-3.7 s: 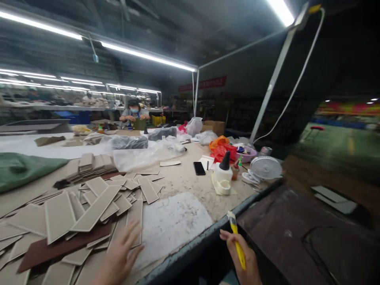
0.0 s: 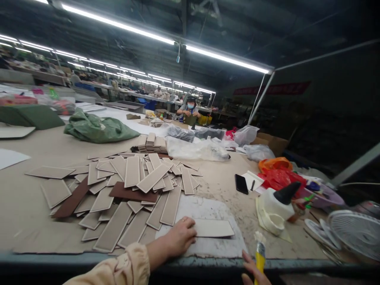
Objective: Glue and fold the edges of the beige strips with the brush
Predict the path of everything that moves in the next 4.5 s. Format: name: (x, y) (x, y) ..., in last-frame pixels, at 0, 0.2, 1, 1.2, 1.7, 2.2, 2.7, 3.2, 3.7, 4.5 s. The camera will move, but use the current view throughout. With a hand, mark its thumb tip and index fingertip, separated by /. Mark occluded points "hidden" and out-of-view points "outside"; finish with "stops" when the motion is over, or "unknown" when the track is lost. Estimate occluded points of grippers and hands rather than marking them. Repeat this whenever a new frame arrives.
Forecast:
yellow-handled glue brush: hidden (250, 248) (218, 221) (216, 222) (216, 221) (232, 225) (248, 233) (224, 227) (220, 226) (249, 232)
left hand: (195, 240)/(195, 239) (193, 235)/(194, 238) (193, 232)/(195, 236) (192, 232)/(195, 235) (193, 231)/(196, 234) (193, 231)/(197, 232) (193, 232)/(196, 236) stops

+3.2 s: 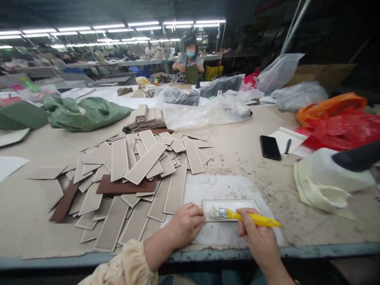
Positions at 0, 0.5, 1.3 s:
yellow-handled glue brush: (245, 217) (238, 215) (285, 221)
right hand: (241, 210)/(237, 215) (239, 210)/(236, 216) (283, 218)/(278, 218)

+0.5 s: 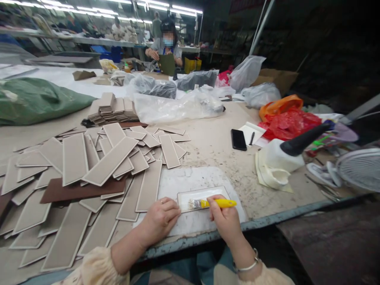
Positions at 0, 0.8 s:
yellow-handled glue brush: (213, 203) (251, 203)
right hand: (213, 199)/(211, 205) (249, 201)/(246, 201)

